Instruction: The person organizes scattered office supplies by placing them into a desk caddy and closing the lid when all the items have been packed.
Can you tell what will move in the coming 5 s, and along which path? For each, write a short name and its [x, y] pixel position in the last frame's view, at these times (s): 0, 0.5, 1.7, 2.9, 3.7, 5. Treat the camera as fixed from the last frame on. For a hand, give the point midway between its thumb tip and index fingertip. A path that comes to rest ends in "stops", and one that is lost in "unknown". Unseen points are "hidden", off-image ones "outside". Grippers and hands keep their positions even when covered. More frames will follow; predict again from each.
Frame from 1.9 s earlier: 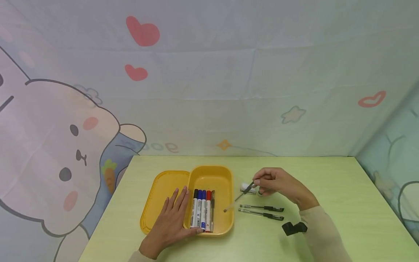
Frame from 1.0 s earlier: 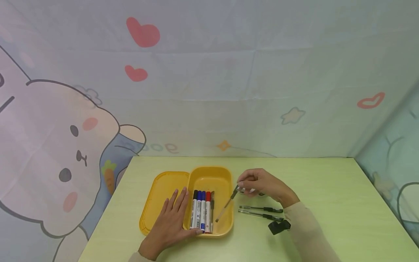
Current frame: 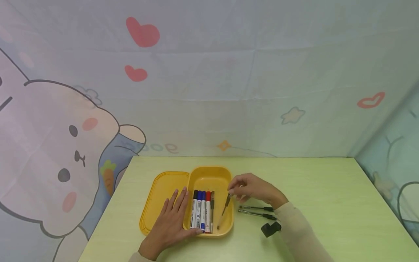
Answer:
right hand: [227, 187] [224, 190] [222, 187] [247, 190] [260, 193] [272, 201]

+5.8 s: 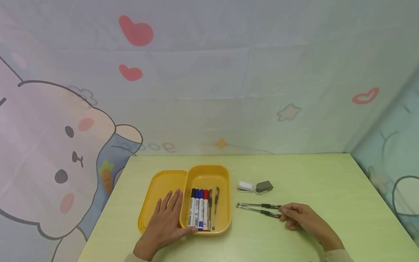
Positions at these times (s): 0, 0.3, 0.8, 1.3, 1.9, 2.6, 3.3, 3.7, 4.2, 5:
clear gel pen with black cap: [259, 211] [259, 211] [258, 211] [258, 211] [261, 210] [263, 208] [264, 207] [264, 206] [263, 203] [258, 197]
right hand: [275, 206] [273, 206] [271, 210] [271, 213] [273, 209] [274, 202] [274, 198] [274, 196] [274, 192] [270, 185]

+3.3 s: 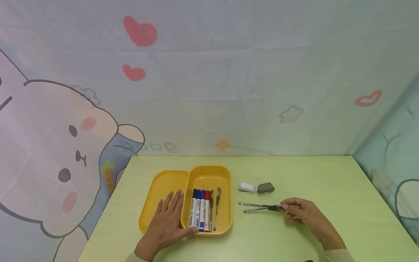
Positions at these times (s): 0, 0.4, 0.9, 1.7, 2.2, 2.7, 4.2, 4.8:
clear gel pen with black cap: [265, 208] [265, 207] [264, 204] [260, 199] [256, 196] [250, 195] [234, 197] [228, 200]
right hand: [276, 200] [276, 197] [275, 194] [272, 186] [267, 182] [261, 180] [243, 177] [234, 180]

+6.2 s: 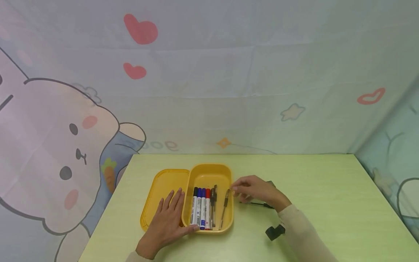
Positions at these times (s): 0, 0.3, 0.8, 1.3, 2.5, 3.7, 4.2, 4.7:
right hand: [230, 186] [234, 186] [241, 188] [249, 188] [268, 192] [273, 199] [272, 200] [269, 204]

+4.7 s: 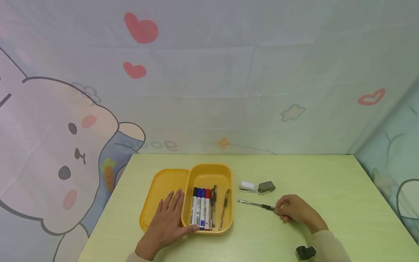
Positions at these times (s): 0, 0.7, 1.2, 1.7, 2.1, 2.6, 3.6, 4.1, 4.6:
clear gel pen with black cap: [259, 205] [261, 204] [264, 202] [266, 202] [268, 202] [269, 201] [265, 195] [260, 192] [254, 190]
right hand: [269, 205] [271, 205] [274, 201] [277, 197] [278, 194] [279, 192] [274, 184] [270, 177] [264, 173]

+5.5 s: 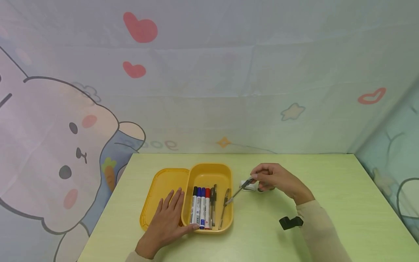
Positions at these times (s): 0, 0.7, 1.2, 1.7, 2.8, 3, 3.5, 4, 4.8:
clear gel pen with black cap: [240, 190] [230, 194] [227, 198] [225, 201] [221, 206] stops
right hand: [248, 174] [238, 176] [233, 178] [230, 180] [225, 183] [227, 183] [234, 183] [244, 182] [256, 179]

